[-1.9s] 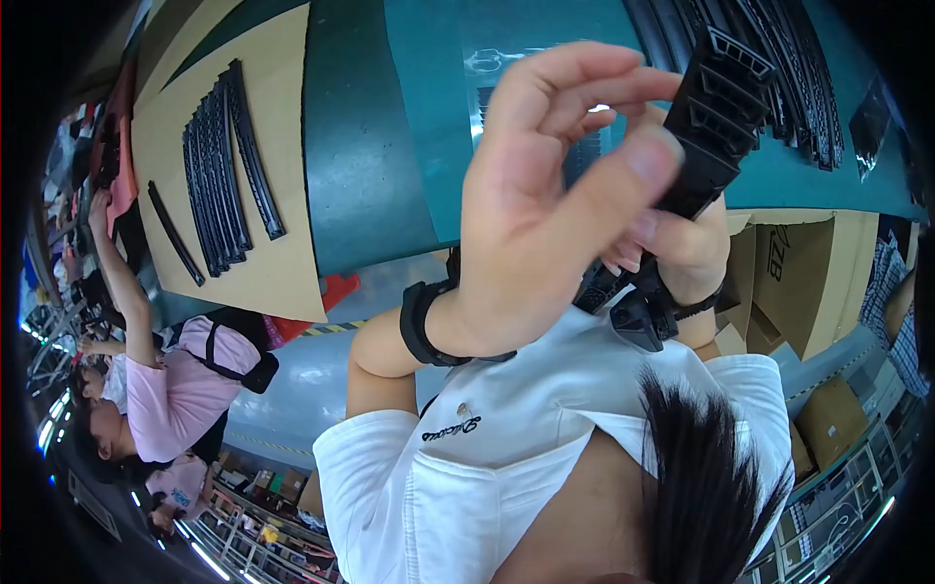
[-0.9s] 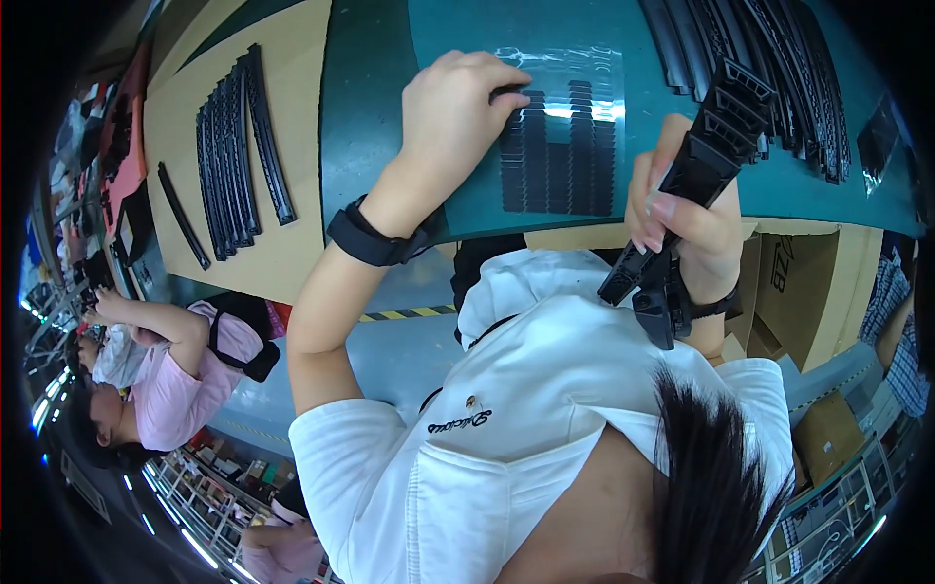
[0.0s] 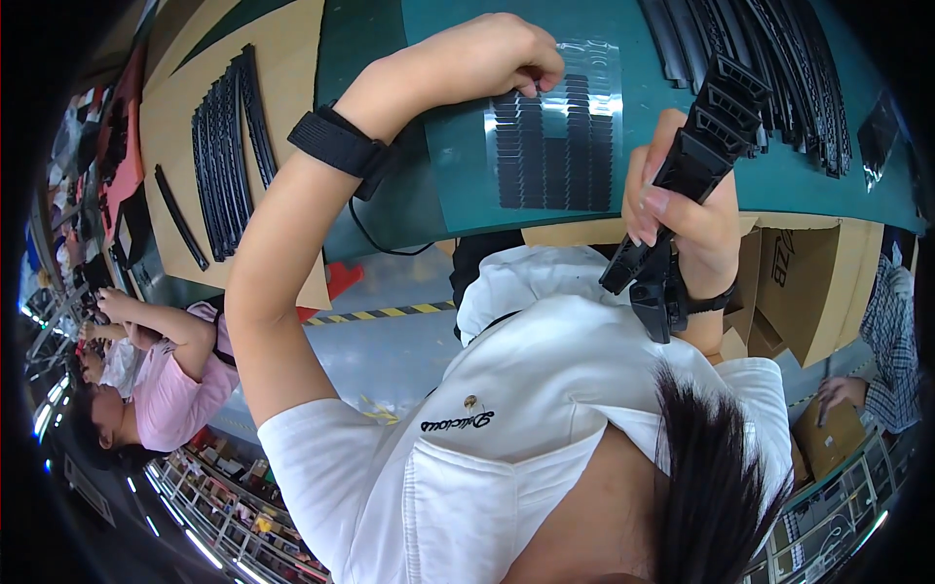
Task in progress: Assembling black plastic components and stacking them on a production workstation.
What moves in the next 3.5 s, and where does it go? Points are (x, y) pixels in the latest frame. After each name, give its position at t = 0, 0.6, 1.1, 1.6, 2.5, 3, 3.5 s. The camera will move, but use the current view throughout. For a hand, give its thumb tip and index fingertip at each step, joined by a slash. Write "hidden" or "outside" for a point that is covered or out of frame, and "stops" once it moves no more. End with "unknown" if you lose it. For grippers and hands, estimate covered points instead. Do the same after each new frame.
bundle of black plastic strips: (694, 165) (683, 170) (686, 170) (684, 159) (711, 133) (721, 129) (680, 146)
left hand: (542, 88)/(539, 81) (548, 82)/(545, 82) (527, 78)/(530, 75) (609, 71)/(621, 64) (653, 112)/(675, 108) (674, 120)/(661, 96) (608, 28)/(604, 20)
right hand: (641, 194)/(656, 168) (629, 207)/(643, 176) (626, 207)/(640, 199) (610, 194)/(623, 189) (596, 188)/(613, 129) (595, 196)/(612, 106) (598, 184)/(604, 136)

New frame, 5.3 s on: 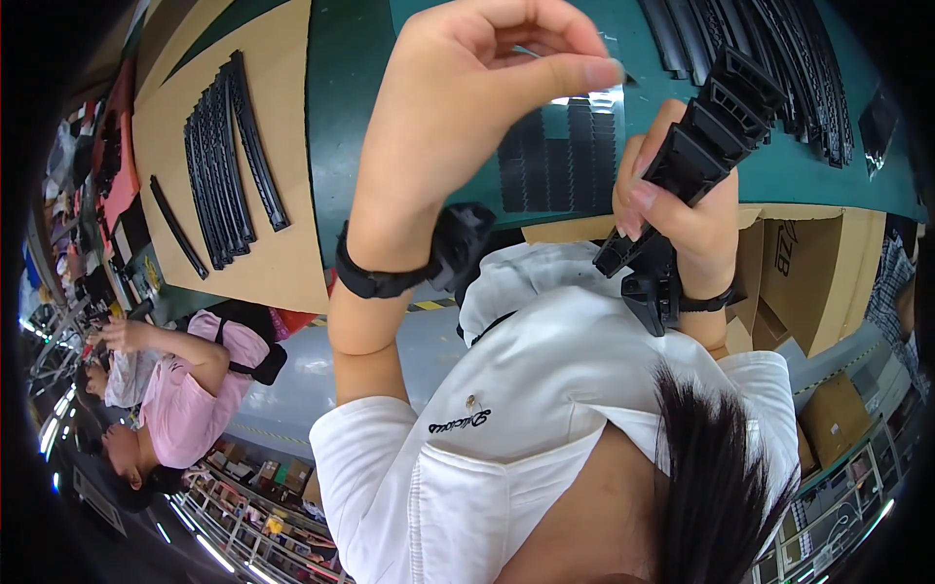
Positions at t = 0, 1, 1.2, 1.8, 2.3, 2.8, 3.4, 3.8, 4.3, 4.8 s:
bundle of black plastic strips: hidden (700, 158) (704, 163) (721, 184) (728, 186) (721, 189) (697, 196) (700, 161) stops
left hand: (592, 68)/(578, 62) (675, 101)/(664, 88) (691, 107)/(679, 93) (719, 151)/(697, 127) (717, 147)/(694, 120) (723, 155)/(705, 125) (709, 126)/(691, 90) (571, 55)/(572, 27) (540, 101)/(544, 95) (540, 93)/(542, 91)

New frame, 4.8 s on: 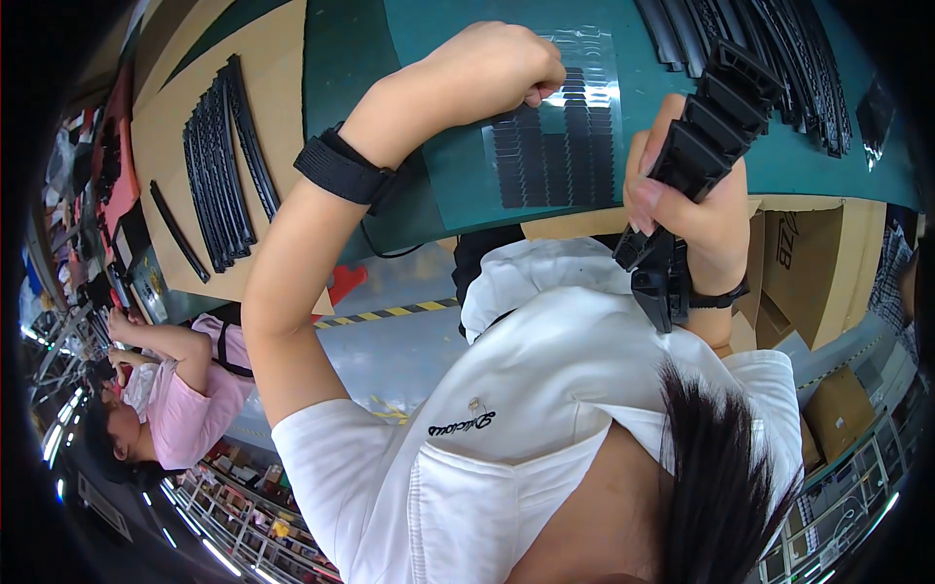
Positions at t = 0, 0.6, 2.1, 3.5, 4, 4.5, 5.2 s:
bundle of black plastic strips: (697, 153) (689, 154) (698, 164) (713, 172) (727, 177) (680, 171) (680, 206)
small black adhesive pad: hidden (511, 82) (711, 101) hidden hidden hidden hidden
left hand: (531, 89)/(533, 86) (509, 73)/(509, 69) (660, 87)/(668, 54) (651, 53)/(648, 42) (676, 74)/(667, 60) (666, 36)/(659, 29) (700, 73)/(693, 66)
right hand: (628, 193)/(647, 169) (624, 187)/(644, 161) (610, 206)/(631, 168) (603, 219)/(624, 148) (607, 226)/(631, 158) (596, 225)/(611, 180) (607, 246)/(621, 232)

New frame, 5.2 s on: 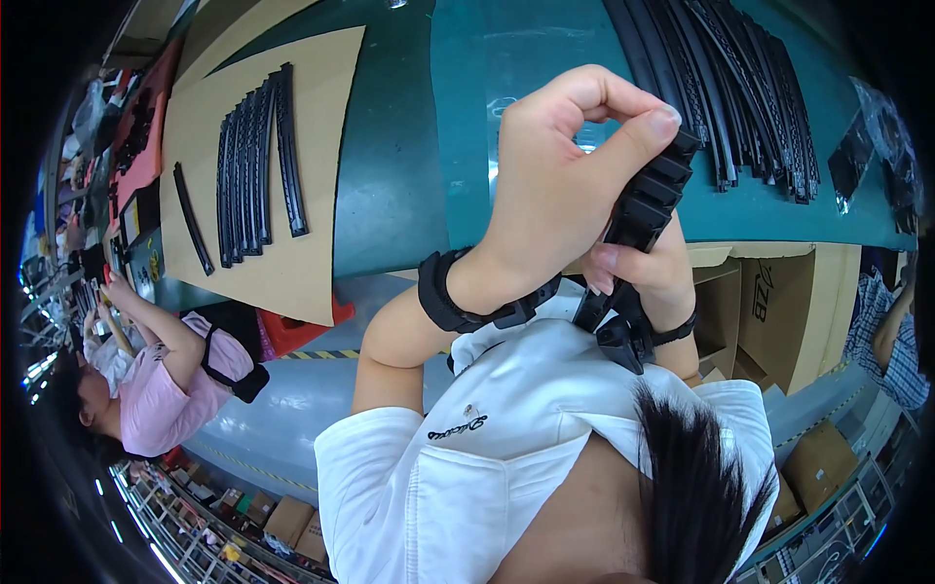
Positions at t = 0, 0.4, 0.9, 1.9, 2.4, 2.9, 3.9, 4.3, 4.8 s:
bundle of black plastic strips: (646, 207) (645, 227) (675, 269) (224, 175) (220, 173) (220, 173) (220, 173) hidden hidden
bundle of black plastic strips: hidden hidden hidden hidden hidden (733, 90) (654, 89) (642, 87) (684, 92)
left hand: (661, 120)/(659, 117) (612, 96)/(648, 128) (537, 199)/(613, 241) (234, 180)/(208, 175) (277, 135)/(250, 112) (559, 169)/(544, 96) (693, 114)/(623, 25) (586, 99)/(580, 86) (559, 135)/(560, 128)
right hand: (594, 257)/(605, 248) (596, 266)/(608, 252) (629, 264)/(661, 231) (674, 69)/(684, 22) (731, 50)/(765, 40) (723, 65)/(749, 45) (636, 31)/(653, 12) (650, 36)/(670, 15) (680, 28)/(673, 14)

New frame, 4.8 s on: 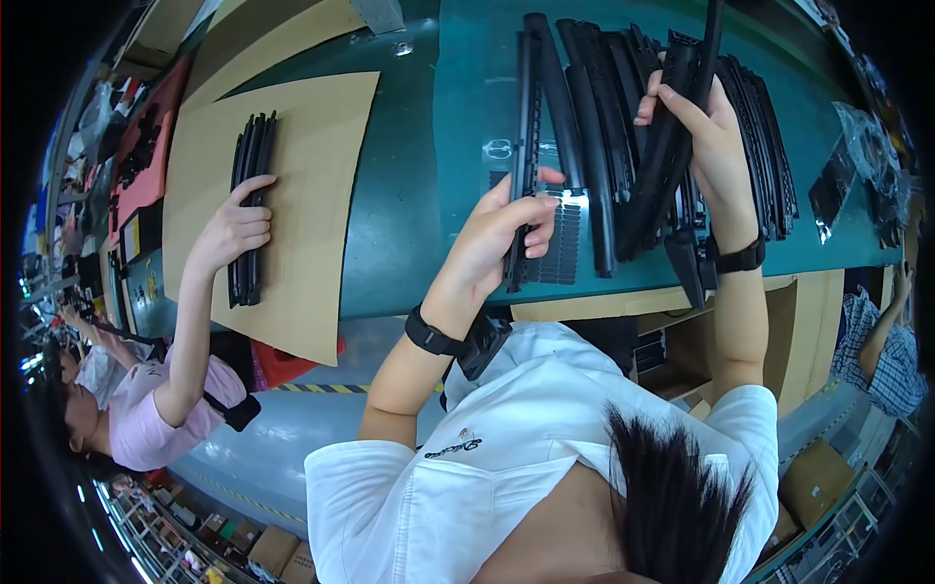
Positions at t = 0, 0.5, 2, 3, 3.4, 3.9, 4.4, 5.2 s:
bundle of black plastic strips: (665, 146) (637, 164) (564, 200) (564, 214) (581, 230) (627, 240) (611, 229) (598, 232)
left hand: (551, 189)/(552, 182) (563, 204)/(552, 195) (562, 253)/(562, 217) (591, 313)/(559, 236) (592, 308)/(589, 256) (496, 194)/(492, 175) (491, 174)/(490, 169) (485, 180)/(479, 180)
right hand: (664, 85)/(659, 69) (644, 97)/(625, 95) (570, 154)/(553, 140) (561, 163)/(562, 164) (586, 169)/(569, 160) (624, 214)/(625, 212) (595, 223)/(600, 218) (577, 238)/(581, 232)

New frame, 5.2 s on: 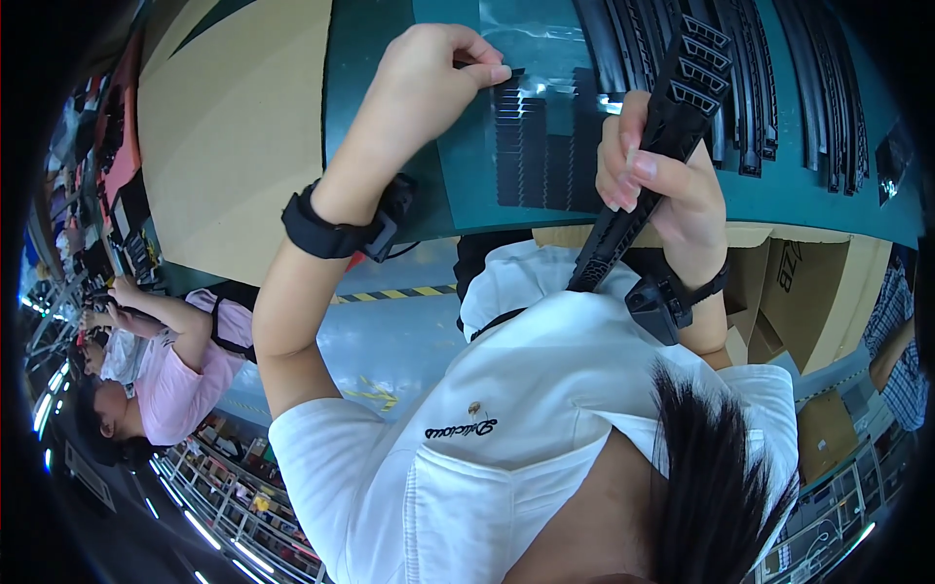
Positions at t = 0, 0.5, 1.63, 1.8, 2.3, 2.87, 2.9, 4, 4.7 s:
bundle of black plastic strips: (660, 153) (695, 171) (727, 190) (728, 193) (717, 188) (711, 172) (709, 168) (695, 146) (711, 178)
left hand: (497, 72)/(488, 72) (618, 123)/(619, 111) (613, 210)/(609, 166) (621, 213)/(612, 165) (610, 209)/(598, 149) (679, 139)/(659, 68) (675, 138)/(656, 68) (499, 78)/(492, 73) (670, 158)/(671, 104)
right hand: (632, 161)/(634, 148) (625, 199)/(632, 172) (655, 214)/(664, 185) (657, 215)/(666, 186) (645, 215)/(654, 179) (627, 211)/(642, 184) (624, 210)/(639, 184) (635, 169)/(644, 158) (634, 223)/(647, 197)

